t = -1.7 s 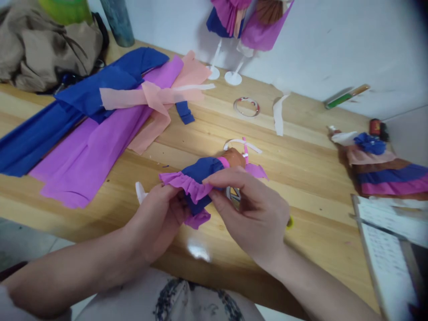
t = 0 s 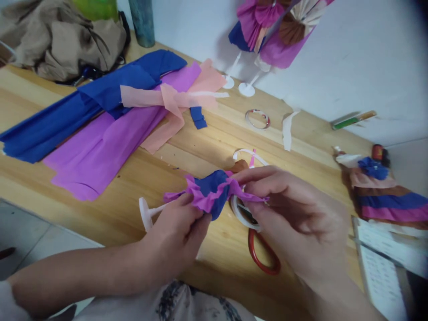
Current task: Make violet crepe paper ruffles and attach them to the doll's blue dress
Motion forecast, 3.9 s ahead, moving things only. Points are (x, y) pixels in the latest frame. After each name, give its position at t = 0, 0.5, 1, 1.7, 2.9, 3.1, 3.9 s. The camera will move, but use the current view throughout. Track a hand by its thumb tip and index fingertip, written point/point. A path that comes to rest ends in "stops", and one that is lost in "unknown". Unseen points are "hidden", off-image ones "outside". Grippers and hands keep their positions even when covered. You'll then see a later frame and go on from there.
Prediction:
doll form in blue paper dress on white stand: (211, 185) (207, 193) (204, 193) (203, 183) (212, 184) (227, 186) (222, 158)
violet crepe paper ruffle strip: (219, 191) (225, 211) (238, 174) (354, 236) (327, 226) (360, 211) (418, 246)
left hand: (213, 212)/(219, 227) (213, 228)/(221, 241) (209, 222)/(193, 243) (181, 179)/(191, 169) (162, 215)/(163, 203) (166, 221)/(171, 219) (168, 197)/(179, 205)
right hand: (245, 198)/(248, 204) (248, 181)/(256, 186) (267, 143)/(264, 144) unknown

